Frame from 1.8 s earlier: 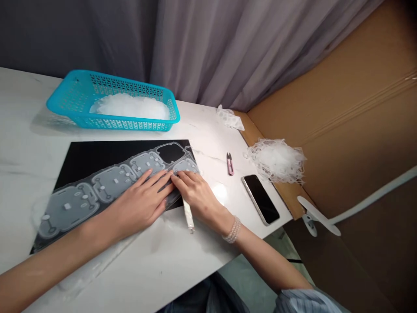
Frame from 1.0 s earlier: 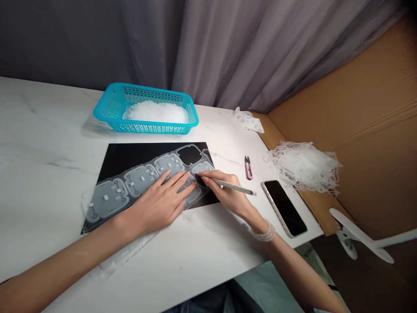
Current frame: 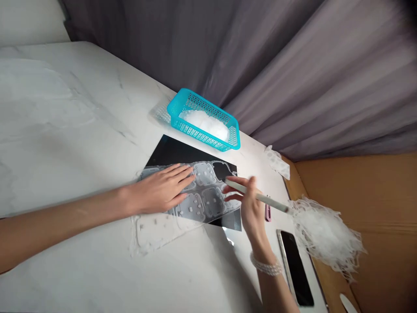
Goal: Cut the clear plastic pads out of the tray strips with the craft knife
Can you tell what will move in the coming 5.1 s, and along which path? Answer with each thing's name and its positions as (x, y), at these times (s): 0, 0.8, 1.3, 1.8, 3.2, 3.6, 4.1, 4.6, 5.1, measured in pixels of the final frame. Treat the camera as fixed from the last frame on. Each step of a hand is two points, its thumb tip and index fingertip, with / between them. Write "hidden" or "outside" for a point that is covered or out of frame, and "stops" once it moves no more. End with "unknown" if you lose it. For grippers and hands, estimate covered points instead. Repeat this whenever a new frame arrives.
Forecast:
white craft knife: (257, 196) (217, 189) (205, 201) (215, 196) (256, 178) (246, 181) (245, 175) (252, 180) (251, 187)
clear plastic tray strip: (186, 202) (183, 206) (183, 206) (183, 190) (193, 202) (191, 202) (191, 202) (196, 204) (196, 203)
clear plastic pad: (205, 173) (201, 169) (201, 169) (210, 166) (212, 181) (214, 180) (204, 176) (207, 178) (211, 178)
left hand: (186, 192)/(195, 177) (186, 195)/(192, 179) (185, 194)/(192, 179) (175, 194)/(194, 178) (220, 179)/(216, 184) (220, 175)/(209, 187) (213, 166)/(208, 168) (219, 175)/(214, 173) (224, 177)/(219, 174)
right hand: (251, 175)/(227, 179) (198, 175)/(193, 180) (194, 177)/(188, 170) (209, 173)/(204, 164) (232, 159)/(244, 173) (227, 171)/(244, 173) (227, 166)/(241, 171) (229, 173)/(243, 172) (231, 176)/(245, 175)

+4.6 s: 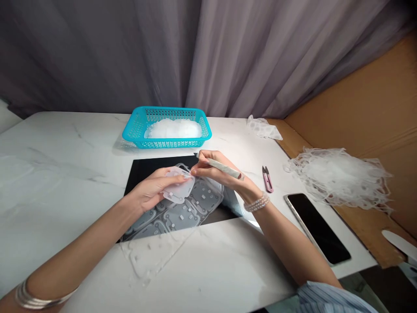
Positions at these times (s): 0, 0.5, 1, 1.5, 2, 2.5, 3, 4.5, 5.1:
white craft knife: (220, 166) (222, 174) (227, 168) (251, 201) (253, 201) (261, 193) (257, 201) (238, 182) (263, 172)
clear plastic tray strip: (175, 216) (175, 215) (175, 216) (169, 226) (169, 226) (169, 226) (169, 226) (176, 209) hidden
clear plastic pad: (179, 185) (183, 183) (187, 186) (180, 196) (185, 204) (197, 185) (188, 189) hidden hidden
left hand: (190, 176)/(189, 176) (196, 175)/(193, 175) (201, 183)/(199, 183) (189, 182)/(190, 182) (187, 185)/(191, 182) (181, 175)/(194, 166) (167, 165)/(203, 173) (196, 162)/(197, 165) unknown
right hand: (195, 171)/(209, 163) (200, 172)/(211, 165) (209, 160)/(221, 160) (200, 185)/(232, 191) (204, 186)/(233, 189) (215, 174)/(241, 180) (216, 175)/(239, 187) (231, 174)/(237, 174) (253, 158)/(255, 162)

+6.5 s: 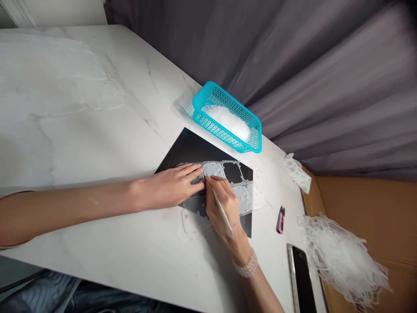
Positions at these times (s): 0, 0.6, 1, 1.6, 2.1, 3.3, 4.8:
white craft knife: (220, 207) (203, 207) (293, 205) (284, 203) (248, 186) (286, 197) (322, 196)
clear plastic tray strip: (212, 193) (212, 193) (213, 194) (218, 200) (215, 200) (224, 203) (224, 203)
clear plastic pad: (214, 170) (214, 170) (250, 181) (224, 184) (230, 184) (222, 180) hidden
left hand: (191, 187)/(201, 182) (189, 189)/(201, 179) (197, 188)/(206, 179) (234, 185)/(234, 185) (237, 176)/(228, 184) (220, 161)/(223, 163) unknown
right hand: (212, 185)/(203, 179) (208, 182)/(200, 167) (282, 186)/(274, 178) (267, 176)/(259, 189) (242, 174)/(254, 180) (246, 174)/(265, 186) (291, 164)/(294, 180)

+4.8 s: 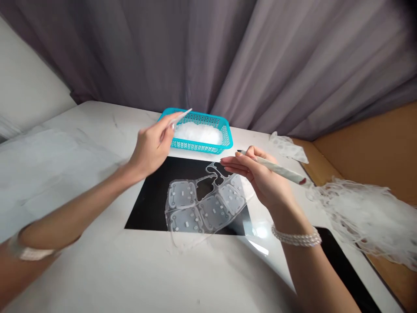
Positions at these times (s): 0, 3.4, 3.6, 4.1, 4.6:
white craft knife: (274, 168) (294, 222) (223, 202) (196, 202) hidden
clear plastic tray strip: (205, 207) (205, 196) (198, 192) stops
clear plastic pad: (182, 194) (188, 182) stops
right hand: (235, 152)/(250, 163) (247, 176)/(230, 167) (202, 177)/(200, 173) (177, 184)/(173, 188) unknown

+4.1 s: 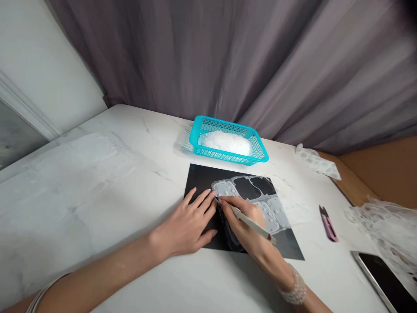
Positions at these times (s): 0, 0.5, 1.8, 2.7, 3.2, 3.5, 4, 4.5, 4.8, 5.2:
white craft knife: (248, 221) hidden (272, 217) (362, 295) (276, 189) (277, 190) (358, 202) (366, 199) (382, 206) (354, 202)
clear plastic tray strip: (244, 207) (244, 207) (250, 213) (257, 215) (255, 217) (247, 206) (279, 218) stops
clear plastic pad: (225, 190) (225, 190) (233, 187) (235, 205) (235, 201) (222, 169) (248, 194) (255, 192) (257, 189) (251, 195)
left hand: (217, 230)/(217, 202) (217, 229)/(217, 202) (215, 217)/(225, 203) (249, 195)/(244, 194) (249, 194)/(245, 197) (238, 164)/(231, 165) (264, 173)/(256, 179) (260, 172)/(259, 177) (258, 169)/(256, 164) (266, 169)/(260, 179)

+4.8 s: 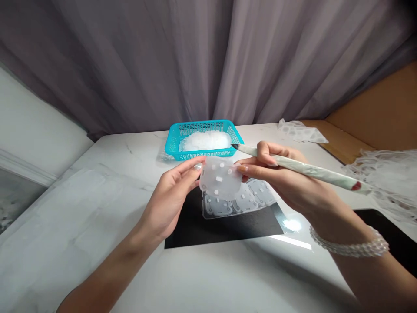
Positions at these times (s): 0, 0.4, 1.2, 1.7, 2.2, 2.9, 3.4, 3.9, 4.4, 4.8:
white craft knife: (296, 166) (281, 169) (285, 181) (290, 206) (289, 199) (281, 188) (259, 189) (294, 172) (318, 160) outside
clear plastic pad: (220, 179) (214, 186) (222, 183) (221, 190) (222, 190) (219, 189) (202, 184) (212, 181) (214, 184) hidden
left hand: (203, 163)/(209, 157) (203, 161)/(209, 170) (214, 175)/(221, 179) (216, 190)/(223, 190) (215, 193)/(224, 195) (214, 187)/(223, 191) (196, 167)/(201, 171) (192, 158)/(224, 165) (201, 164)/(225, 167) (200, 134)/(200, 120)
right hand: (239, 166)/(272, 168) (230, 174)/(262, 173) (238, 174)/(263, 175) (229, 188)/(269, 192) (229, 185)/(265, 185) (229, 177)/(258, 180) (218, 184)/(244, 185) (239, 155)/(268, 169) (270, 127)/(276, 150) outside/(358, 103)

